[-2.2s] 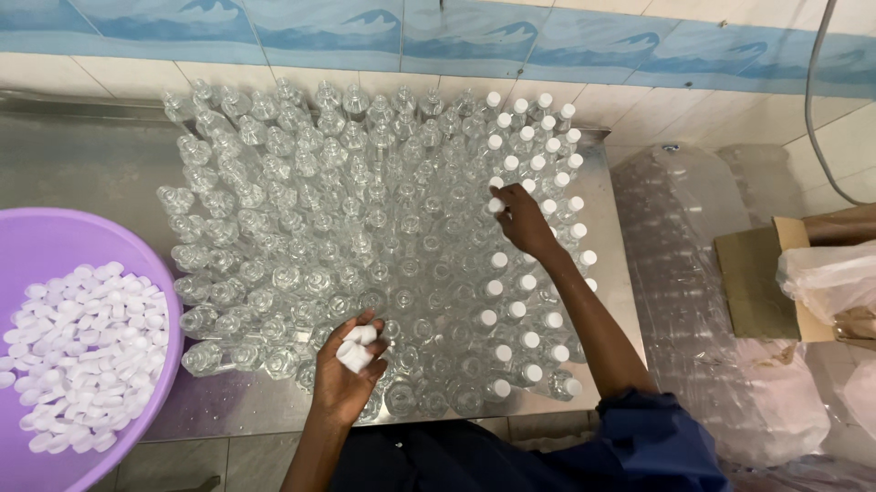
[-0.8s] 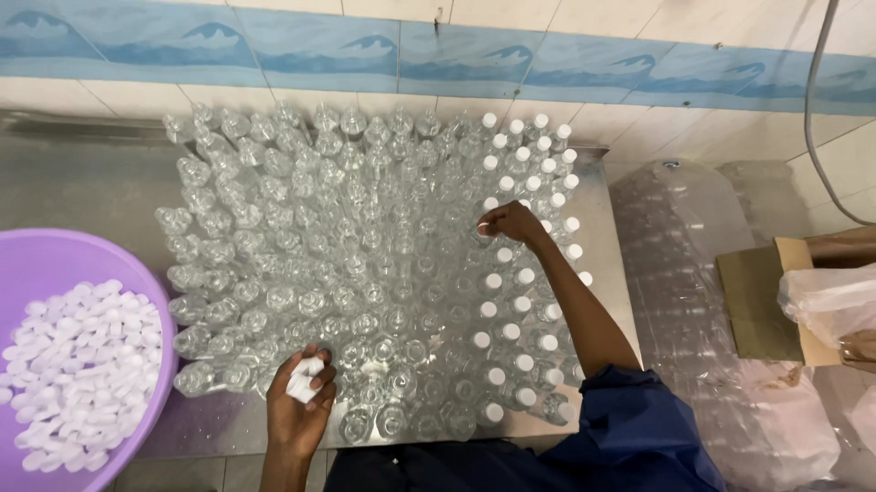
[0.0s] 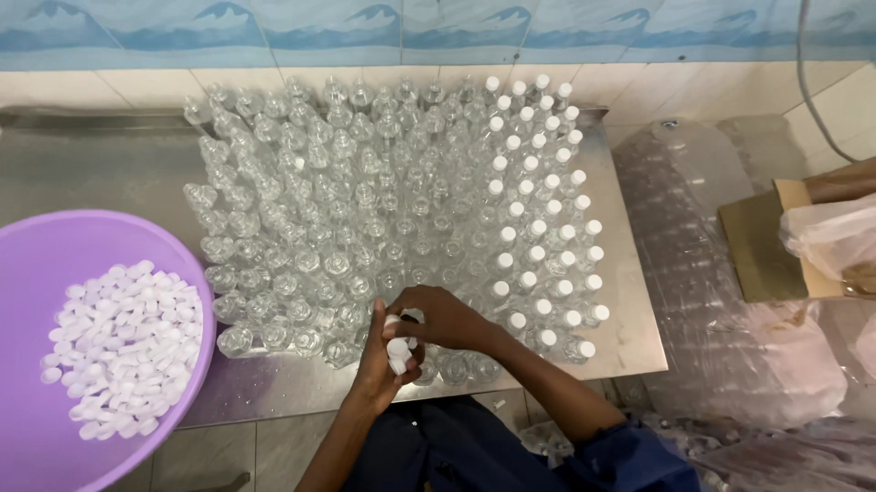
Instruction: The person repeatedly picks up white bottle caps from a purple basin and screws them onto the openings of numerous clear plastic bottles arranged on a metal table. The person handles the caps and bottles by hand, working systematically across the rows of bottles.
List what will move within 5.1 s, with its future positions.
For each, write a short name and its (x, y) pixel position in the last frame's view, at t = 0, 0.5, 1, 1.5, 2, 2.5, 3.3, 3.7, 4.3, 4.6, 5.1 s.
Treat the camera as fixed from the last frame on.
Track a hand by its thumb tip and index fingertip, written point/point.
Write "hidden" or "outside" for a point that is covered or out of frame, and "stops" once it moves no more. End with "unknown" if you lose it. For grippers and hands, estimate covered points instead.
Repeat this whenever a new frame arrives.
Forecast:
first handful of white caps: (398, 351) (383, 358) (314, 378) (314, 376) (323, 366) (334, 362) (330, 377) (343, 378) (377, 397) (365, 386) (327, 386)
white bottle cap: (393, 323) (453, 264) (496, 206) (490, 211) stops
white bottle cap: hidden hidden hidden hidden hidden hidden hidden hidden (389, 359) (473, 261) (481, 235)
left hand: (378, 299)/(414, 326) (384, 323)/(393, 343) (311, 345)/(322, 358) (308, 344)/(321, 354) (318, 337)/(330, 347) (331, 333)/(342, 344) (323, 347)/(336, 356) (345, 347)/(357, 350) (383, 348)/(395, 381) (375, 346)/(377, 373) (342, 356)/(334, 366)
right hand: (385, 327)/(386, 324) (458, 259)/(446, 254) (497, 206)/(491, 198) (490, 210)/(482, 209) (481, 216)/(481, 214) (489, 214)/(482, 214) (482, 207)/(483, 209) (422, 281)/(412, 274) (386, 369)/(380, 350) (468, 267)/(464, 254) (474, 237)/(477, 231)

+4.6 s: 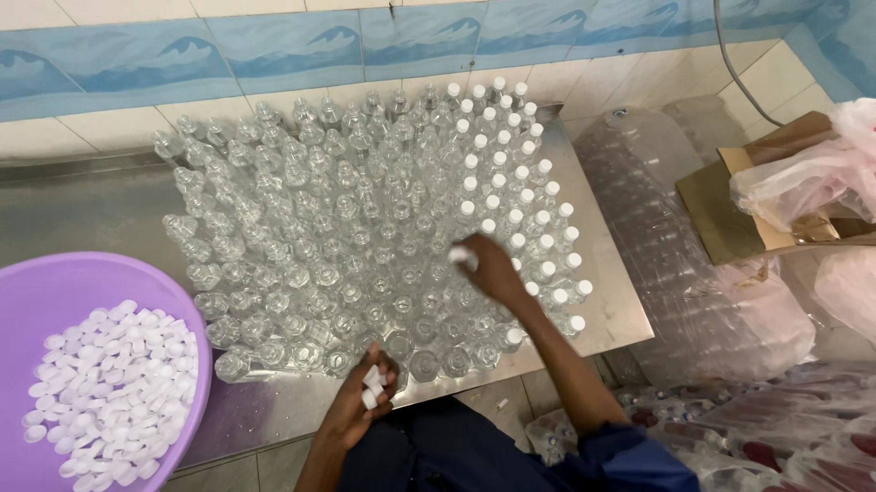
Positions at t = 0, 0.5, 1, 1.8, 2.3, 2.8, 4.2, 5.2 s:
first handful of white caps: (372, 387) (334, 394) (352, 376) (368, 354) (385, 365) (349, 378) (360, 374) (282, 482)
white bottle cap: (458, 254) (462, 230) stops
white bottle cap: hidden hidden hidden hidden (427, 279) (465, 256) stops
left hand: (376, 347)/(382, 373) (345, 363)/(338, 374) (360, 347)/(356, 357) (360, 320)/(373, 333) (368, 323)/(398, 342) (352, 349)/(361, 343) (349, 341)/(379, 336) (282, 441)/(301, 430)
right hand: (455, 261)/(450, 249) (455, 233)/(457, 228) (456, 230)/(455, 231) (432, 259)/(431, 253) (428, 288)/(422, 273) (460, 268)/(460, 255) (450, 261)/(454, 247) (470, 293)/(467, 281)

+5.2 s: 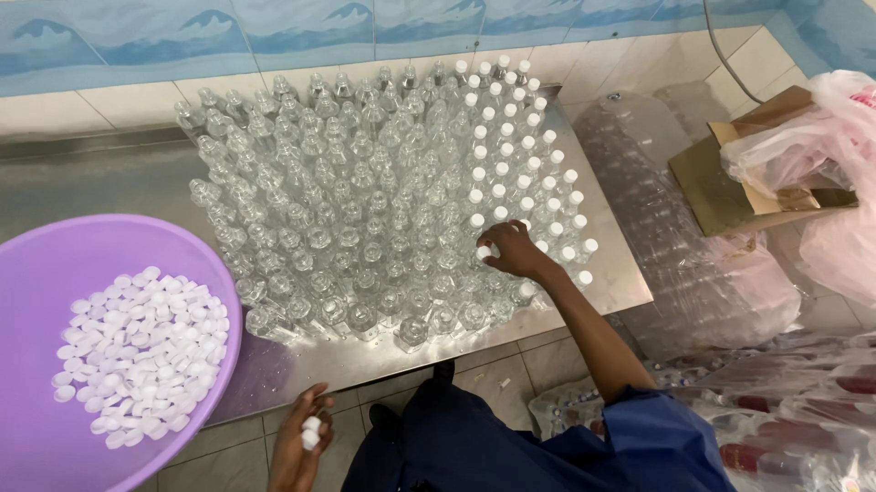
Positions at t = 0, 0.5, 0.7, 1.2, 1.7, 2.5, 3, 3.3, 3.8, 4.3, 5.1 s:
first handful of white caps: (311, 433) (317, 427) (335, 421) (390, 395) (453, 354) hidden hidden hidden hidden hidden hidden
white bottle cap: hidden hidden hidden hidden hidden (471, 364) (439, 386) (443, 381) (463, 351) (494, 340) (504, 307)
left hand: (310, 394)/(326, 386) (312, 390)/(326, 381) (329, 385)/(342, 377) (386, 362)/(393, 355) (452, 326)/(458, 320) (460, 336)/(461, 324) (427, 357)/(427, 348) (430, 352)/(430, 343) (443, 322)/(454, 315) (463, 327)/(489, 316) (488, 330)/(488, 319)
right hand: (483, 260)/(479, 249) (478, 258)/(470, 254) (478, 258)/(469, 258) (468, 254)/(465, 252) (468, 312)/(456, 310) (493, 281)/(483, 274) (488, 281)/(479, 279) (488, 281)/(480, 281) (482, 282)/(476, 273) (495, 344)/(473, 341) (502, 318)/(490, 305)

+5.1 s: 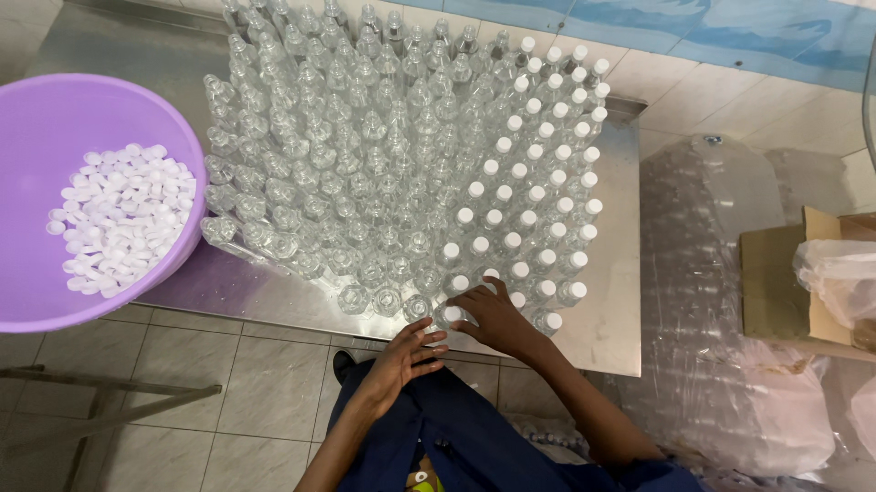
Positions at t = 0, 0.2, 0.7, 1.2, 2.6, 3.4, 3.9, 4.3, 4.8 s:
second handful of white caps: hidden hidden hidden hidden hidden (104, 224) (135, 221) (140, 232) (134, 218)
left hand: (422, 331)/(434, 320) (436, 332)/(441, 312) (449, 313)/(451, 303) (444, 328)/(450, 301) (195, 242)/(179, 224) (105, 213)/(112, 211) (132, 204)/(151, 205) (148, 215)/(165, 217) (136, 202)/(145, 202)
right hand: (450, 325)/(447, 307) (446, 313)/(447, 307) (451, 310)/(451, 312) (448, 311)/(453, 313) (329, 321)/(339, 315) (267, 294)/(276, 294) (164, 257)/(172, 239) (126, 246)/(121, 227) (291, 259)/(290, 238)

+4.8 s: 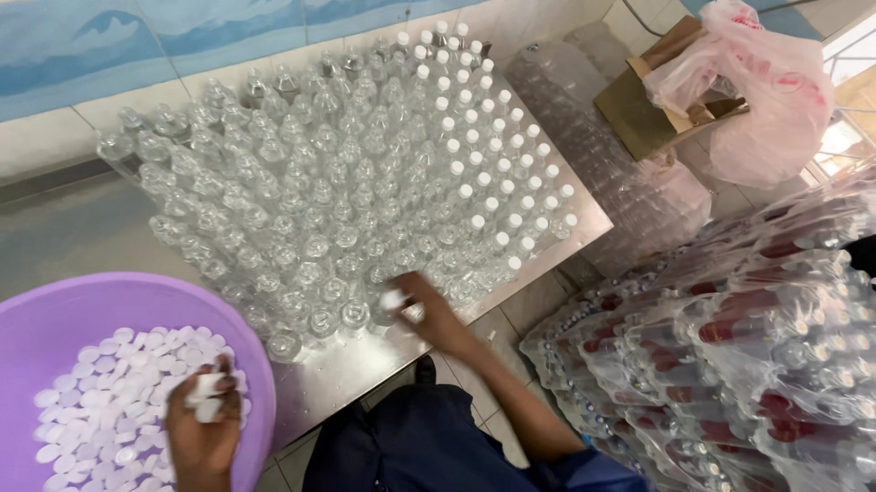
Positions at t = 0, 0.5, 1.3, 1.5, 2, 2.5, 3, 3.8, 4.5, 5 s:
second handful of white caps: (208, 396) (187, 413) (237, 388) (316, 362) (427, 336) (374, 353) (392, 355) (411, 337) (358, 352) (353, 362)
white bottle cap: (393, 299) (486, 281) (479, 283) (484, 283) stops
white bottle cap: hidden hidden hidden hidden (451, 298) (473, 258) stops
left hand: (199, 381)/(204, 376) (177, 399)/(181, 389) (229, 371)/(237, 364) (315, 343)/(325, 326) (430, 307)/(434, 298) (369, 325)/(378, 318) (380, 330)/(388, 322) (392, 302)/(429, 307) (353, 323)/(368, 320) (346, 338)/(351, 330)
right hand: (394, 313)/(386, 295) (477, 284)/(482, 274) (484, 277)/(475, 277) (483, 278)/(487, 266) (448, 307)/(442, 290) (467, 275)/(462, 260) (464, 264)/(460, 261) (461, 269)/(458, 251) (447, 222)/(440, 206) (435, 216)/(432, 218)

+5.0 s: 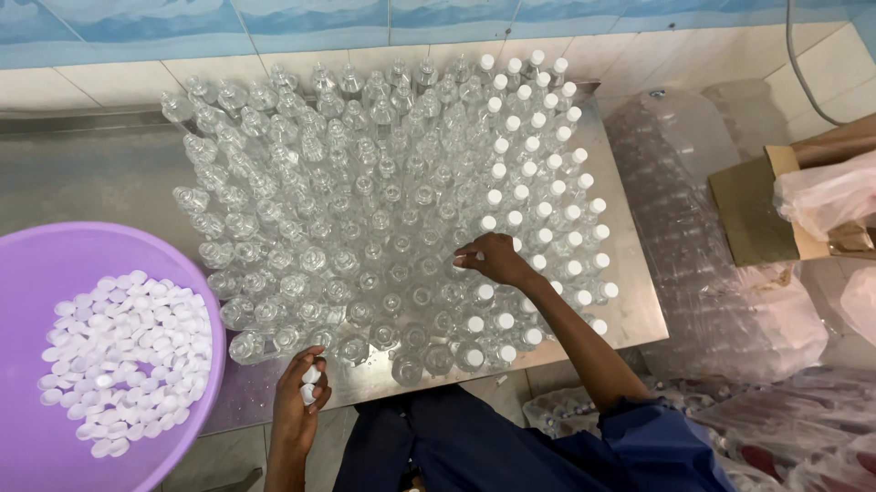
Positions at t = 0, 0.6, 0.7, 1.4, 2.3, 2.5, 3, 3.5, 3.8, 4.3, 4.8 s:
second handful of white caps: (309, 384) (366, 358) (377, 353) (406, 353) hidden hidden hidden hidden hidden hidden hidden
white bottle cap: hidden hidden hidden (436, 299) (459, 230) (459, 232) (456, 230) (460, 237) stops
white bottle cap: hidden hidden hidden hidden (341, 375) (349, 372) (374, 350) (418, 293) (443, 260) (466, 192) (462, 194)
left hand: (311, 357)/(322, 350) (377, 336)/(382, 314) (390, 331)/(391, 309) (418, 316)/(420, 298) (336, 336)/(356, 333) (346, 332)/(365, 329) (371, 309)/(390, 308) (390, 297)/(414, 294) (404, 302)/(414, 290) (183, 390)/(174, 380) (154, 430)/(152, 423)
right hand: (456, 261)/(456, 259) (452, 264)/(454, 259) (445, 274)/(447, 264) (441, 303)/(430, 287) (453, 238)/(451, 233) (453, 240)/(451, 235) (449, 237)/(450, 232) (420, 335)/(402, 325) (447, 263)/(436, 256) (458, 198)/(457, 190) (463, 193)/(454, 194)

